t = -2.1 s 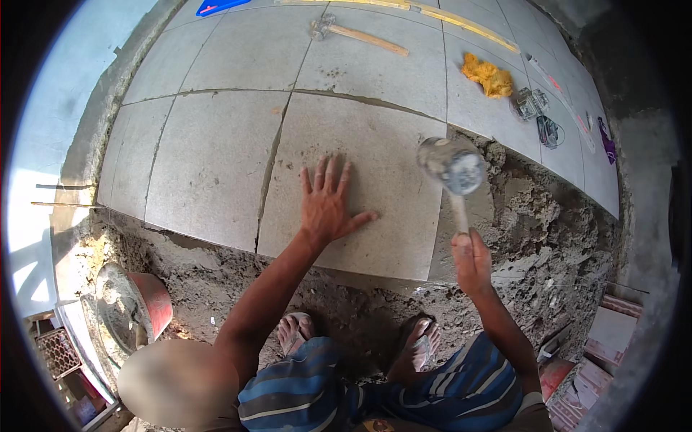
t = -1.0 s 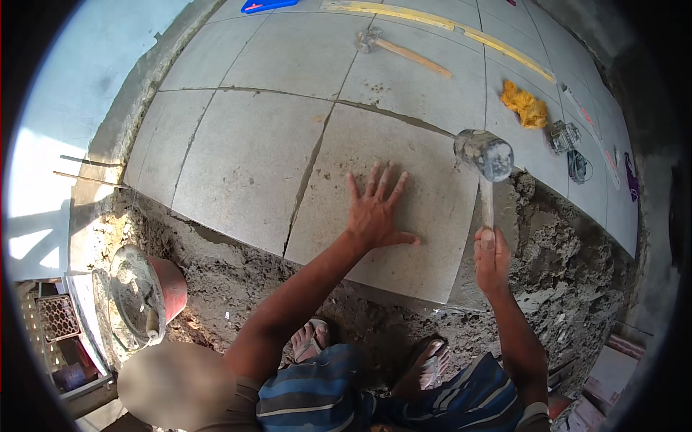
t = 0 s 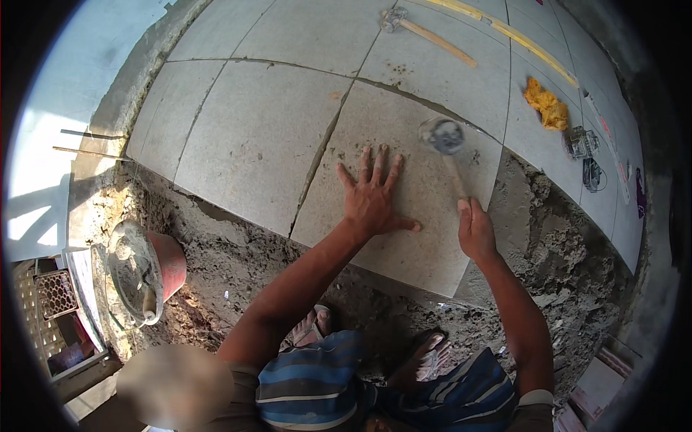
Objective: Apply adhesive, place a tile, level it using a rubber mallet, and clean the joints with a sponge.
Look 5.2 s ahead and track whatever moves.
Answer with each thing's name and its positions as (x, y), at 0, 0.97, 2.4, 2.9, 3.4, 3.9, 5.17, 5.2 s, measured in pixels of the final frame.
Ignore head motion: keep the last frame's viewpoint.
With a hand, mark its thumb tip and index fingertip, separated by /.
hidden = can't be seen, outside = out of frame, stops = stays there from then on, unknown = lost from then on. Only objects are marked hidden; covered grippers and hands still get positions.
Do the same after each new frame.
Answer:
rubber mallet with large dark head: (446, 143) (480, 177) (487, 174) (449, 146) (413, 140) (415, 119) (451, 95) (462, 91)
right hand: (462, 202)/(464, 206) (484, 237)/(480, 238) (487, 233)/(478, 229) (467, 203)/(469, 207) (447, 192)/(452, 197) (446, 182)/(453, 189) (471, 160)/(477, 167) (482, 155)/(488, 163)

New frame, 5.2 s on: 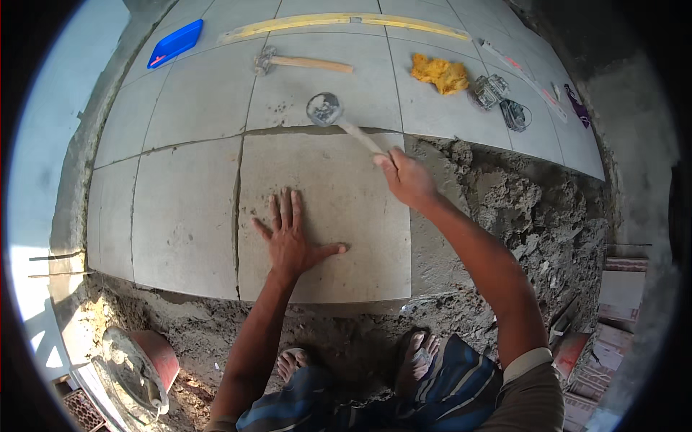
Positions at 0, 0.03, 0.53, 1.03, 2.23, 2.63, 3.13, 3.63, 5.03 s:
rubber mallet with large dark head: (329, 112) (337, 103) (365, 81) stops
yellow sponge: (439, 73) (439, 73) (439, 73) (446, 61) (361, 126) (298, 121) (282, 102) (281, 113) (188, 339)
right hand: (375, 162)/(387, 165) (384, 153)/(397, 156) (410, 100)/(423, 96) (448, 75)/(456, 77) (381, 149)/(382, 134) (325, 139)/(327, 116) (312, 96)/(313, 90) (283, 137)/(306, 87) (211, 335)/(213, 327)

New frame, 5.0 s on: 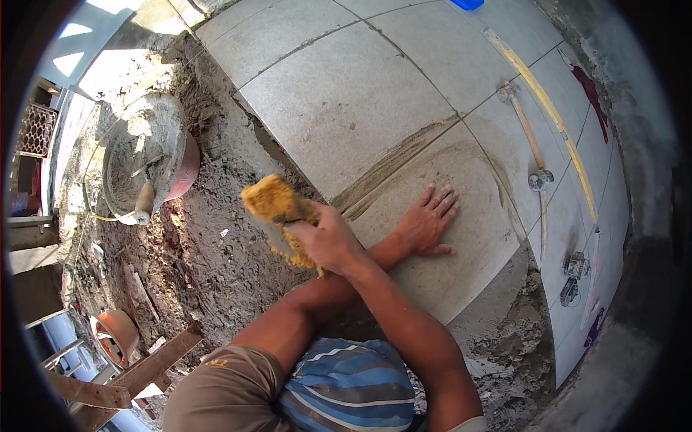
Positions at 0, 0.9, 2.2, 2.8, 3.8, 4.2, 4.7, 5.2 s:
yellow sponge: (275, 205) (472, 196) (297, 245) (409, 134) (458, 109) (504, 206) (565, 218) (565, 222)
left hand: (456, 255)/(460, 202) (410, 277)/(420, 241) (446, 266)/(450, 211) (441, 270)/(446, 216) (450, 232)/(459, 186) (462, 232)/(466, 179) (459, 230)/(464, 178) (461, 232)/(462, 174)
right hand: (293, 221)/(290, 212) (500, 187)/(501, 177) (329, 236)/(329, 218) (412, 146)/(418, 130) (464, 127)/(476, 115) (507, 222)/(519, 209) (559, 235)/(573, 222) (536, 228)/(537, 229)

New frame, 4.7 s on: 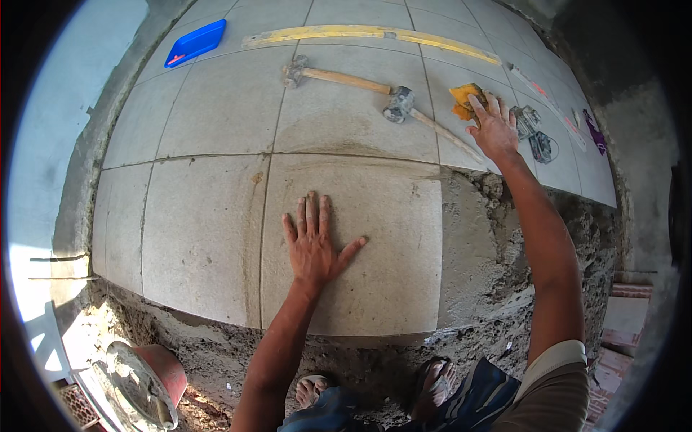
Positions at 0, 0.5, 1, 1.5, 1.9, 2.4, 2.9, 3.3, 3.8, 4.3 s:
rubber mallet with large dark head: (402, 107) (405, 103) (345, 149) (366, 152) (399, 211) (492, 198) (426, 180) (380, 192) (487, 190) (352, 193)
right hand: (471, 127)/(472, 101) (441, 149)/(445, 147) (379, 206)/(386, 205) (402, 216)/(408, 216) (427, 261)/(434, 258) (465, 250)/(462, 246) (437, 242)/(441, 241) (412, 239)/(420, 239) (470, 263)/(455, 256) (395, 241)/(400, 239)

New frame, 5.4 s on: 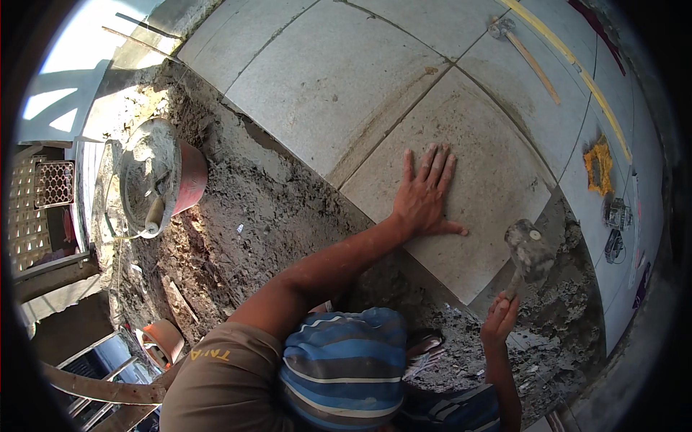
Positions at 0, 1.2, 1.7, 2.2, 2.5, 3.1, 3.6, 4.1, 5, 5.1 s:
rubber mallet with large dark head: (528, 255) (546, 213) (500, 171) (511, 142) (501, 113) (514, 110) (491, 130) (382, 82) (396, 106) (418, 115)
right hand: (501, 299)/(498, 296) (505, 262)/(504, 259) (499, 233)/(501, 238) (509, 205)/(508, 207) (502, 183)/(502, 189) (505, 180)/(503, 187) (494, 199)/(494, 204) (423, 136)/(438, 133) (438, 163)/(448, 163) (452, 176)/(458, 179)

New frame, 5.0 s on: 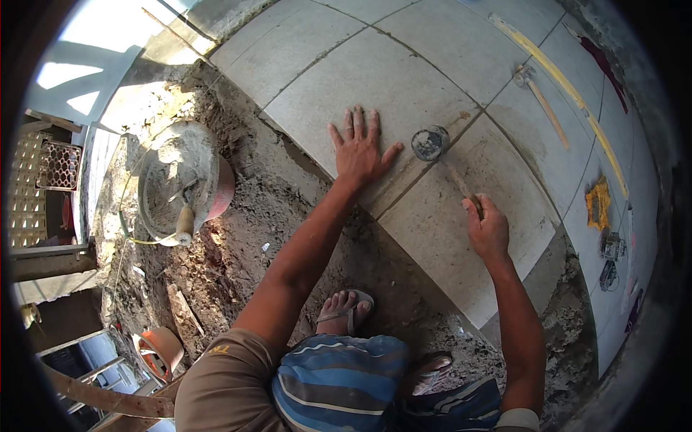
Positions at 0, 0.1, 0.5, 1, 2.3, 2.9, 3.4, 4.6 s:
rubber mallet with large dark head: (432, 146) (450, 155) (527, 182) (500, 186) (494, 268) (523, 219) (544, 232) (528, 172)
left hand: (399, 146)/(371, 110) (396, 145)/(368, 109) (478, 218)/(462, 161) unknown
right hand: (466, 201)/(472, 202) (477, 214)/(480, 217) (524, 243)/(520, 250) (514, 243)/(512, 246) (496, 313)/(497, 316) (512, 272)/(511, 277) (526, 278)/(523, 280) (514, 233)/(511, 240)

